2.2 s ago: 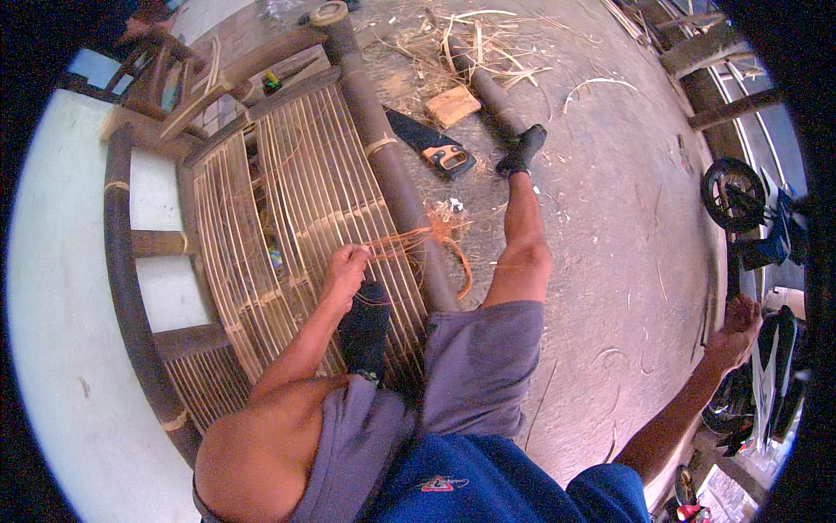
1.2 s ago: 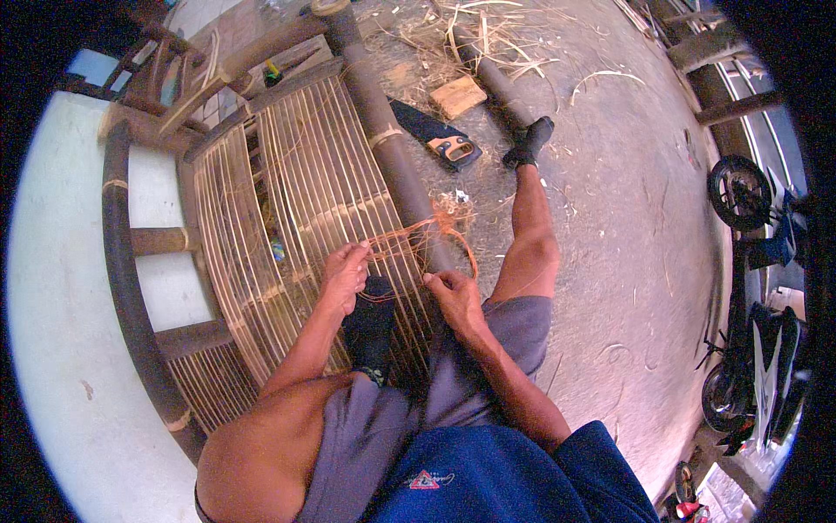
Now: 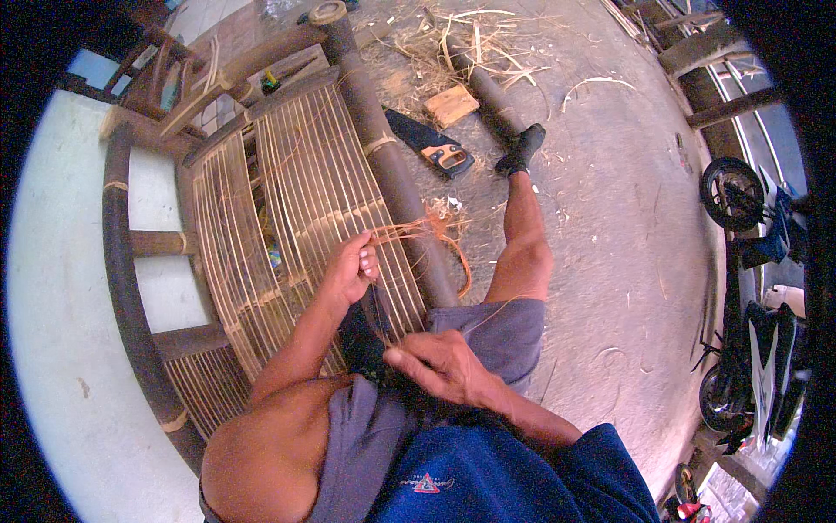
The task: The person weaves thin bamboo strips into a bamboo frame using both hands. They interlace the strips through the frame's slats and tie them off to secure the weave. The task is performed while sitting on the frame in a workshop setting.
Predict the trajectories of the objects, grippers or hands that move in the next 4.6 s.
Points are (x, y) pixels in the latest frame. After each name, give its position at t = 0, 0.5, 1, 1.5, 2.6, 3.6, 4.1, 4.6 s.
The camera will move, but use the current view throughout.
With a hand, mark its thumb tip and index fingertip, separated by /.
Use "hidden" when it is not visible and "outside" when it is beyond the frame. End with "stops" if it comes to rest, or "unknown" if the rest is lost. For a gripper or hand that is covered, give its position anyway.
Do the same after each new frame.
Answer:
bundle of thin orange strips: (432, 228) (424, 202) (412, 201) (407, 190) (419, 216) stops
long thin bamboo strip: (392, 343) (612, 304) (632, 283) hidden (395, 269) (388, 258) (395, 239) (390, 252)
left hand: (366, 229)/(368, 240) (375, 204)/(377, 212) (392, 198)/(395, 204) (368, 190)/(378, 195) (361, 222)/(380, 225) (328, 218)/(344, 221) (376, 232)/(395, 227) (374, 231)/(393, 232)
right hand: (396, 362)/(397, 360) (740, 326)/(719, 339) (770, 308)/(763, 310) (764, 328)/(767, 323) (401, 280)/(416, 286) (430, 289)/(434, 296) (398, 241)/(393, 246) (388, 265)/(390, 273)

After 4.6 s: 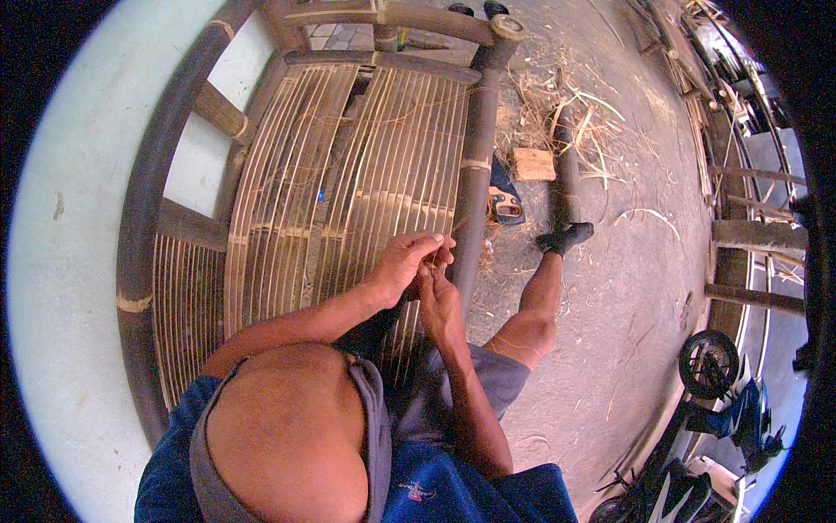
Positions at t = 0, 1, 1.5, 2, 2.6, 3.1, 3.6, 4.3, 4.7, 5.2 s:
long thin bamboo strip: (435, 261) (460, 260) (461, 263) (470, 252) (461, 263) (453, 247) (261, 140) (139, 261) (136, 255) (127, 313)
left hand: (439, 237)/(451, 247) (450, 264)/(445, 267) (451, 271)/(444, 274) (450, 258)/(446, 261) (453, 265)/(454, 262) (436, 224)/(437, 221) (74, 136)/(72, 128) unknown
right hand: (424, 270)/(417, 277) (479, 248)/(466, 253) (479, 252)/(466, 258) (501, 258)/(497, 251) (470, 268)/(473, 269) (462, 266)/(463, 265) (442, 246)/(450, 231) (331, 234)/(333, 221) (393, 215)/(388, 212) (403, 205)/(409, 199)

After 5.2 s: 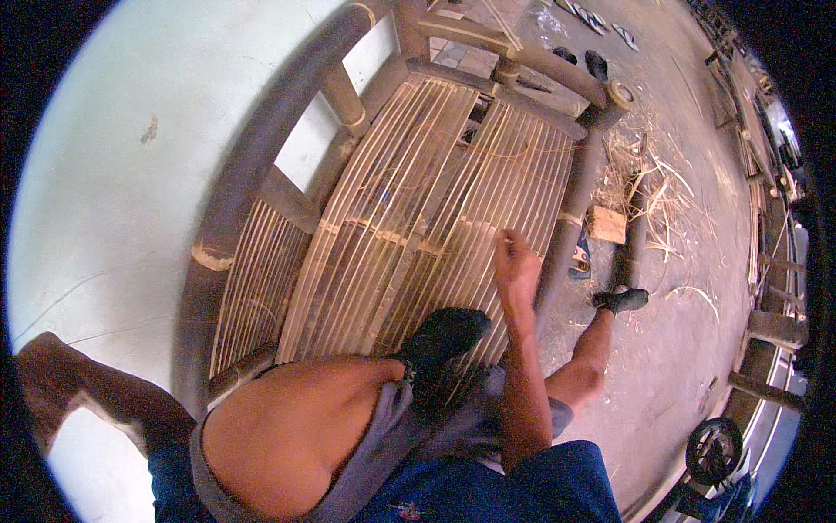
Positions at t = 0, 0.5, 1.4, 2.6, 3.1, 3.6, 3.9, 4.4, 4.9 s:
long thin bamboo strip: (212, 269) (188, 310) (340, 322) (356, 338) (363, 341) (362, 331) (365, 318) (409, 288) (376, 313)
right hand: (499, 239)/(504, 234) (393, 221)/(397, 222) (361, 325)/(368, 319) (393, 338)/(393, 325) (392, 342)/(390, 335) (384, 332)/(387, 327) (378, 309)/(383, 314) (434, 282)/(434, 296) (424, 309)/(429, 296)

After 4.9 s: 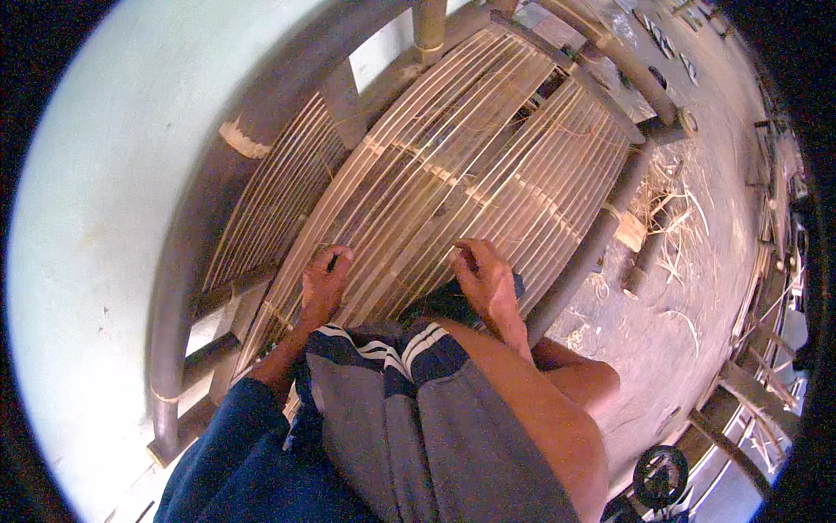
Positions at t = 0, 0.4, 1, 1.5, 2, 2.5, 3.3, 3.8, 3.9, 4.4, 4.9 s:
long thin bamboo strip: (402, 250) (357, 223) (311, 218) (322, 209) (405, 245) (327, 230) (393, 258) (414, 285) (418, 287) (439, 283) (448, 280)
left hand: (347, 252)/(347, 252) (357, 201)/(353, 199) (212, 169)/(209, 161) (192, 150)/(194, 141) (339, 213)/(343, 210) (270, 189)/(276, 185) (385, 236)/(385, 230) (408, 263)/(408, 262) (408, 268)/(406, 269) (427, 269)/(425, 268) (439, 277)/(437, 274)
right hand: (456, 257)/(463, 245) (394, 290)/(382, 265) (398, 268)/(404, 261) (429, 250)/(440, 248) (506, 297)/(513, 297) (392, 278)/(405, 258) (409, 282)/(416, 277) (430, 303)/(440, 304) (431, 304)/(440, 303) (447, 298)/(455, 299) (458, 285)/(464, 286)

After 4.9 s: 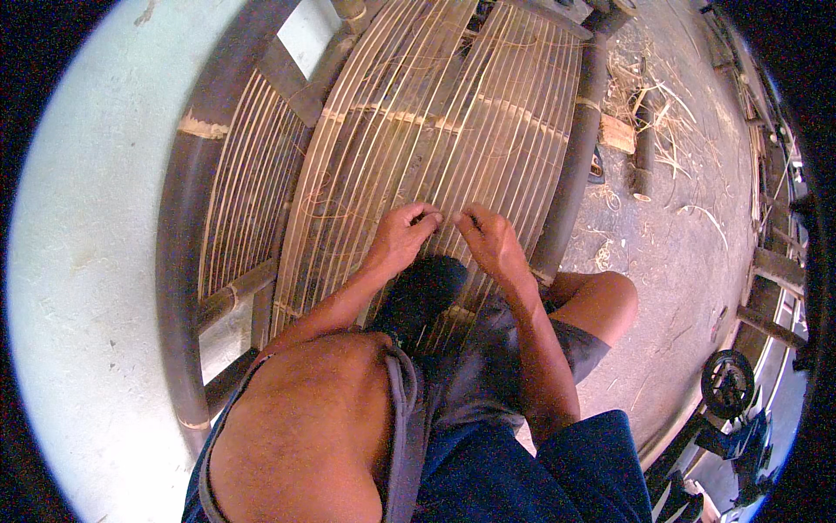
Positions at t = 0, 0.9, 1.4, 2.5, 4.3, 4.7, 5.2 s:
long thin bamboo strip: (448, 217) (453, 213) (457, 213) (453, 224) (421, 222) stops
left hand: (438, 218)/(436, 217) (445, 218)/(442, 214) (447, 220)/(444, 219) (445, 223)/(441, 224) (414, 225)/(412, 224) (416, 229)/(414, 229) (411, 224)/(412, 231)
right hand: (458, 216)/(466, 219) (461, 209)/(470, 214) (485, 207)/(487, 193) (461, 227)/(465, 223) (430, 226)/(433, 219) (428, 224)/(433, 222) (422, 222)/(423, 221)

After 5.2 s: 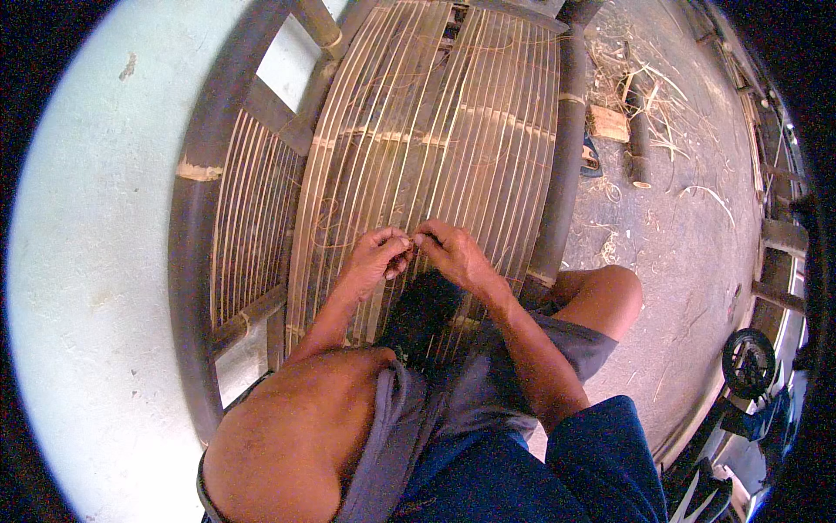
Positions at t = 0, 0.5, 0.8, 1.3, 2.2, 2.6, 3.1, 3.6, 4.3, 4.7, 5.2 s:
long thin bamboo strip: (413, 238) (408, 241) (410, 243) (413, 242) (406, 252) (395, 256) (449, 276) (594, 254) (457, 238) (456, 252) (442, 252)
left hand: (408, 240)/(411, 247) (402, 238)/(405, 245) (407, 243)/(408, 247) (409, 241)/(405, 235) (402, 247)/(399, 247) (384, 248)/(383, 270) (339, 170)/(348, 168) (412, 174)/(424, 179) (379, 147)/(362, 160) (383, 116)/(366, 136) (418, 92)/(423, 101)
right hand: (419, 238)/(420, 236) (415, 250)/(414, 243) (415, 250)/(415, 245) (416, 246)/(420, 242) (412, 255)/(420, 254) (400, 258)/(395, 264) (502, 299)/(494, 305) (718, 331)/(719, 329) (528, 190)/(536, 170) (457, 166)/(462, 156) (462, 180)/(469, 182)

